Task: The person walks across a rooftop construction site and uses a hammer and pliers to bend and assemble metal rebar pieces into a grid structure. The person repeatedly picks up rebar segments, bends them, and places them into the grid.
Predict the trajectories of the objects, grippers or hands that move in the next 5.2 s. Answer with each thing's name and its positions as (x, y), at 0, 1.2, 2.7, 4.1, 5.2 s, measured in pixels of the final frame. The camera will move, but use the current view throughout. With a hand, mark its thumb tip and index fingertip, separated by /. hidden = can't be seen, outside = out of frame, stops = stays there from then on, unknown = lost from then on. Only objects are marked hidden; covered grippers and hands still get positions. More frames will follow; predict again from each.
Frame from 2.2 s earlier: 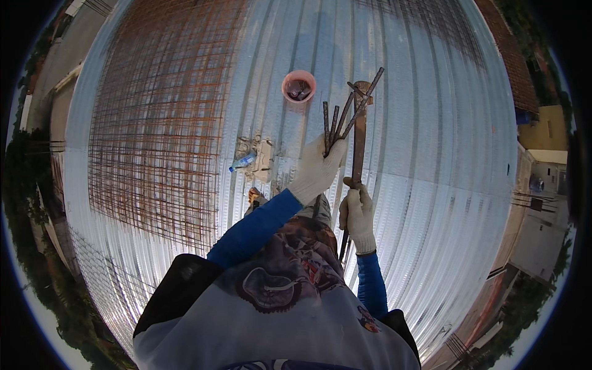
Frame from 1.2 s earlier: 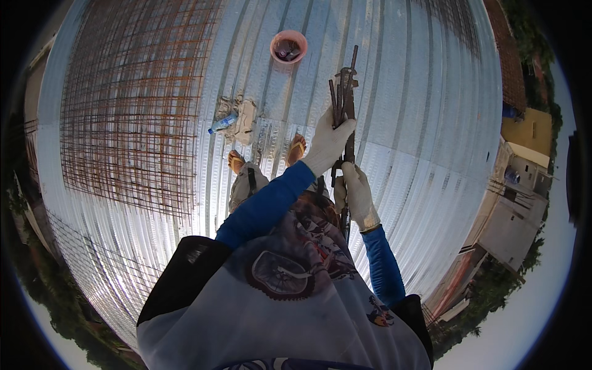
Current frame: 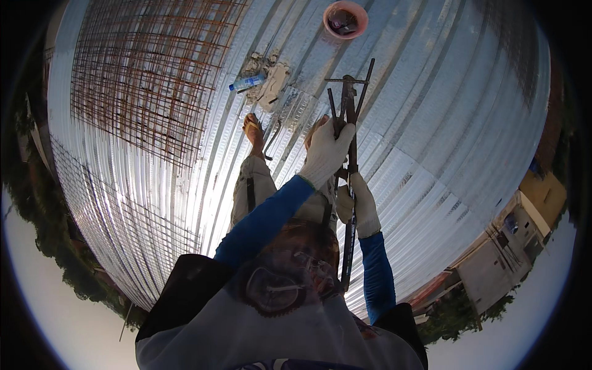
long steel rebar bending tool: (352, 174) (362, 125) (346, 139) (304, 188) (318, 182)
bundle of short rebar pieces: (339, 134) (271, 108) (270, 83) stops
longer rebar rod: (359, 109) (373, 92) (349, 97) (291, 158) (306, 145)
short rebar piece: (346, 80) (357, 71) (343, 74) hidden hidden
left hand: (355, 126)/(351, 131) (276, 98)/(277, 100) (338, 136)/(335, 126) (296, 167)/(302, 177) (311, 158)/(315, 167)
right hand: (359, 175)/(336, 170) (368, 143)/(346, 144) (346, 145)/(336, 153) (300, 192)/(302, 199) (319, 183)/(310, 196)

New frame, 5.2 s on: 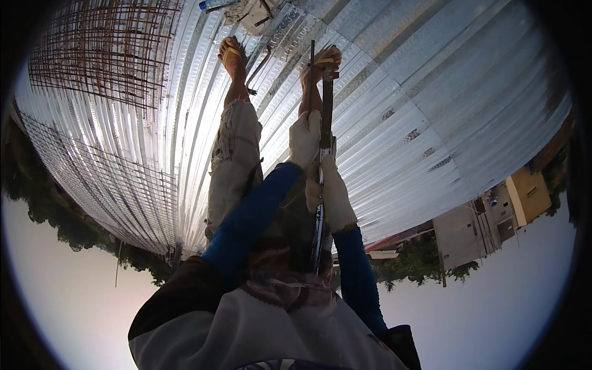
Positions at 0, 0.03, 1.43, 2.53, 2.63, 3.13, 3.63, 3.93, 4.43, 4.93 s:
long steel rebar bending tool: (325, 157) (325, 158) (335, 124) (393, 133) (386, 134) (355, 93) (321, 12) (300, 11) (302, 21) (300, 11)
longer rebar rod: (310, 92) (310, 94) (300, 79) (278, 89) (288, 111) (284, 94) (258, 62) (222, 47) (224, 38) (246, 4)
left hand: (316, 114)/(318, 124) (317, 114)/(319, 124) (309, 113)/(335, 137) (276, 121)/(285, 139) (284, 125)/(285, 131) (281, 118)/(279, 124) (255, 84)/(256, 88) (227, 71)/(232, 76) (223, 65)/(227, 68) (253, 15)/(255, 19)
right hand: (327, 159)/(312, 177) (328, 159)/(312, 176) (335, 144)/(340, 143) (384, 135)/(384, 139) (376, 139)/(378, 142) (344, 100)/(349, 105) (311, 17)/(315, 23) (295, 7)/(301, 14) (296, 21)/(304, 24) (260, 85)/(266, 83)

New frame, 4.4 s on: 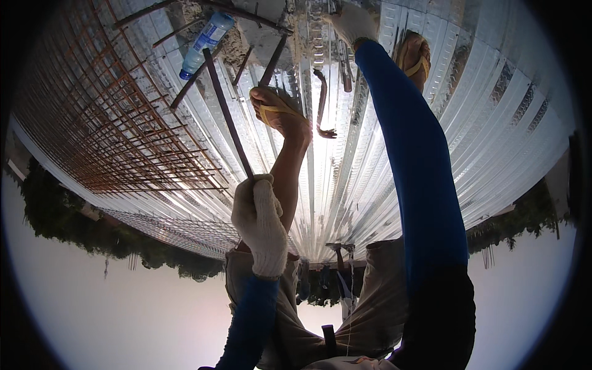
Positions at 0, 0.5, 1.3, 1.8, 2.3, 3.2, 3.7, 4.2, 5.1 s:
longer rebar rod: (231, 129) (219, 53) (238, 10) hidden hidden hidden hidden hidden hidden
short rebar piece: hidden hidden hidden hidden hidden (367, 219) (367, 219) (369, 206) (376, 149)
left hand: (259, 180)/(268, 177) (247, 63)/(256, 67) (263, 33)/(261, 38) (296, 132)/(299, 140) (218, 180)/(215, 174) (232, 262)/(224, 254) (218, 253)/(211, 247) (250, 239)/(243, 236) (282, 249)/(283, 247)
right hand: (328, 15)/(340, 13) (336, 172)/(344, 156) (342, 148)/(352, 139) (323, 143)/(334, 128) (253, 185)/(262, 177) (344, 247)/(341, 248) (351, 222)/(348, 222) (357, 191)/(352, 191) (374, 175)/(379, 162)

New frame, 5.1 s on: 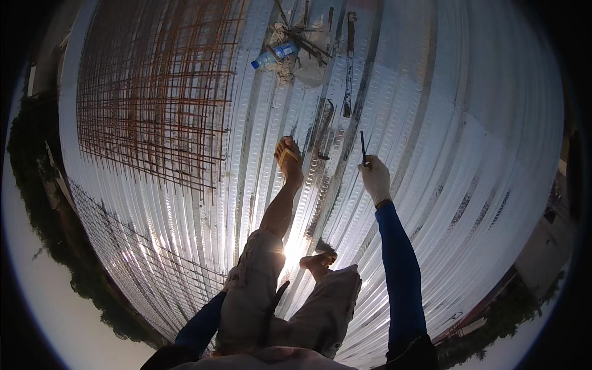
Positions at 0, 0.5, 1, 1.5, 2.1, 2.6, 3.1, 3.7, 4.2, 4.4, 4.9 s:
short rebar piece: (364, 151) (329, 43) hidden hidden hidden hidden hidden hidden hidden hidden hidden
left hand: (242, 255)/(243, 257) (249, 268)/(253, 273) (293, 197)/(297, 198) (326, 163)/(326, 168) (325, 164)/(326, 167) (343, 167)/(346, 179) (382, 150)/(382, 156) (375, 93)/(379, 102) (352, 59)/(357, 69) (353, 51)/(359, 61) (351, 45)/(358, 55)
right hand: (361, 167)/(365, 161) (338, 53)/(345, 49) (343, 135)/(350, 136) (351, 104)/(364, 107) (344, 127)/(351, 131) (359, 128)/(368, 128) (406, 103)/(413, 101) (334, 55)/(343, 48) (318, 59)/(334, 42) (320, 60)/(331, 43) (322, 59)/(332, 49)

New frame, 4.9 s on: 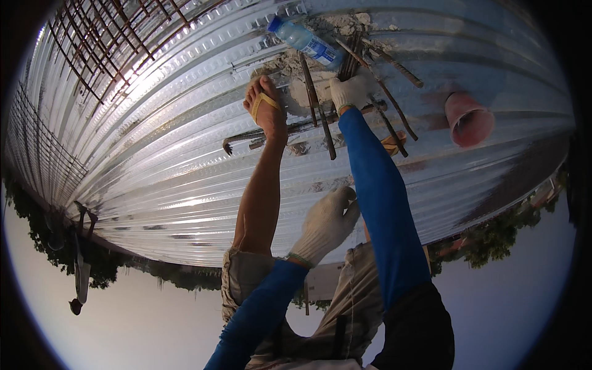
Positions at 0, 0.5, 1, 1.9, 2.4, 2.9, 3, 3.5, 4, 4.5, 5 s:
bundle of short rebar pieces: (349, 74) (354, 73) (351, 67) (359, 119) (355, 115) (348, 140) (371, 180) (472, 296) (497, 351) (470, 365) (469, 340)
left hand: (356, 203)/(349, 200) (353, 202)/(348, 199) (355, 200)/(350, 196) (358, 196)/(354, 192) (361, 200)/(359, 196) (335, 186)/(334, 182) (343, 201)/(343, 188) (465, 269)/(468, 264) unknown
right hand: (334, 79)/(354, 81) (340, 73)/(349, 74) (335, 56)/(342, 62) (348, 115)/(352, 125) (343, 112)/(351, 111) (345, 141)/(356, 136) (355, 180)/(367, 164) (447, 291)/(457, 277) (495, 320)/(497, 304) (462, 336)/(464, 335) (455, 330)/(461, 313)

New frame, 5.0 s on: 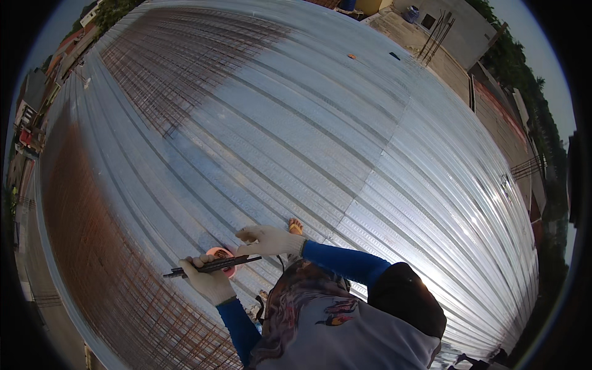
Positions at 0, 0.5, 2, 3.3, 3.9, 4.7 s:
bundle of short rebar pieces: (211, 266) (215, 210) (167, 153) (116, 122) (117, 106) (99, 88)
left hand: (182, 259)/(192, 261) (206, 200)/(218, 197) (140, 242)/(147, 248) (82, 164)/(86, 169) (87, 159)/(89, 163) (77, 126)/(78, 131)
right hand: (241, 254)/(239, 234) (243, 217)/(237, 204) (167, 157)/(173, 157) (114, 127)/(120, 125) (117, 107)/(119, 106) (97, 90)/(101, 89)

